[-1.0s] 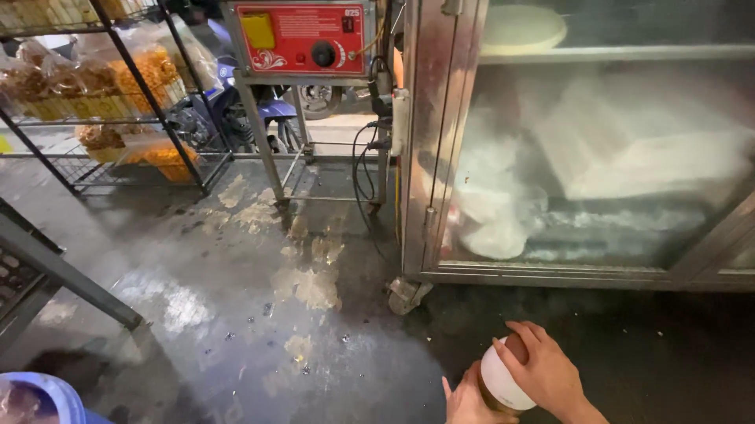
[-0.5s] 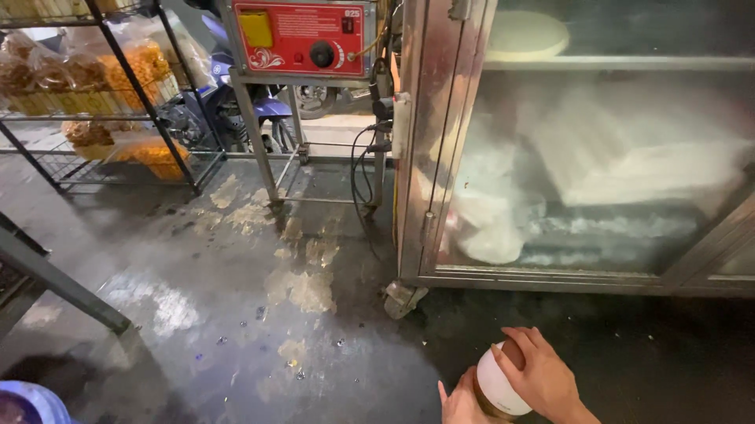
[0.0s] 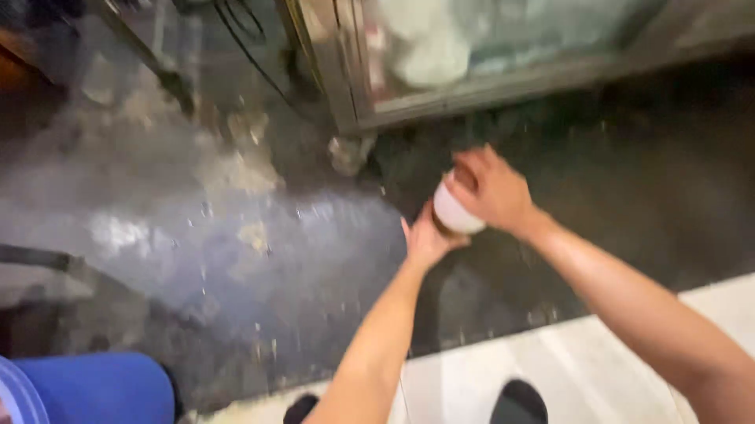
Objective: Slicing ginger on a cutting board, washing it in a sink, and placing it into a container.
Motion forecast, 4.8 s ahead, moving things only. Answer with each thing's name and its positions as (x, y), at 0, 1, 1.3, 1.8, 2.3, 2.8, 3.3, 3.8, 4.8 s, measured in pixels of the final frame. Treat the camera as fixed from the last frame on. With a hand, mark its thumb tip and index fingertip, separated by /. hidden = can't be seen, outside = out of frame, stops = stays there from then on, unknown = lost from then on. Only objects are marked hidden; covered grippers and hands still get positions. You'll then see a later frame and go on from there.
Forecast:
white chopper motor with brown top: (460, 200) (464, 196) (449, 210) (450, 209) (434, 209) (394, 203) (390, 228) stops
left hand: (469, 243)/(432, 197) (470, 240)/(440, 197) (456, 247)/(419, 202) (460, 247)/(419, 196) (446, 239)/(407, 190) (414, 232)/(371, 184) (424, 255)/(386, 210) (428, 261)/(385, 219) (428, 252)/(385, 215)
right hand: (448, 184)/(458, 159) (453, 181)/(462, 156) (436, 187)/(443, 158) (431, 207)/(446, 149) (418, 207)/(434, 155) (377, 193)/(393, 145) (383, 198)/(386, 178) (386, 206)/(388, 187) (383, 198)/(388, 176)

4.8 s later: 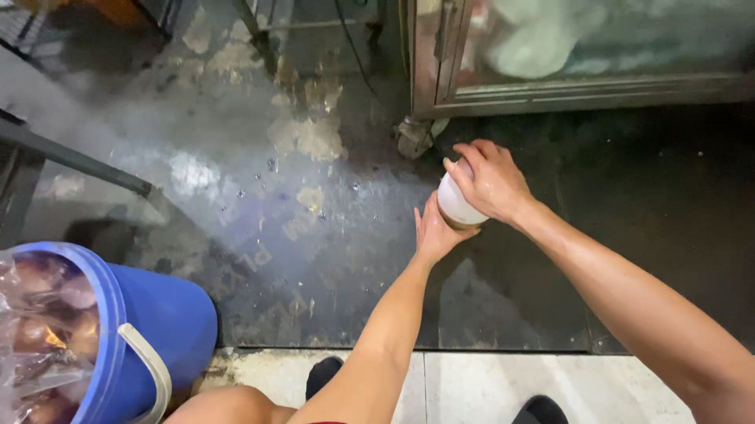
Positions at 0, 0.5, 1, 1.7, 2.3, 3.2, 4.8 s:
white chopper motor with brown top: (462, 193) (469, 190) (468, 191) (514, 159) (497, 164) (419, 210) outside
chopper jar with pink lid: (455, 217) (455, 217) (455, 217) (467, 202) (379, 155) outside hidden
left hand: (479, 231)/(442, 187) (479, 233)/(443, 188) (477, 233)/(443, 191) (481, 230)/(433, 182) (413, 173)/(351, 146) outside unknown
right hand: (451, 166)/(459, 145) (445, 190)/(464, 142) (449, 201)/(465, 149) (494, 164)/(535, 113) (475, 167)/(511, 116) outside outside

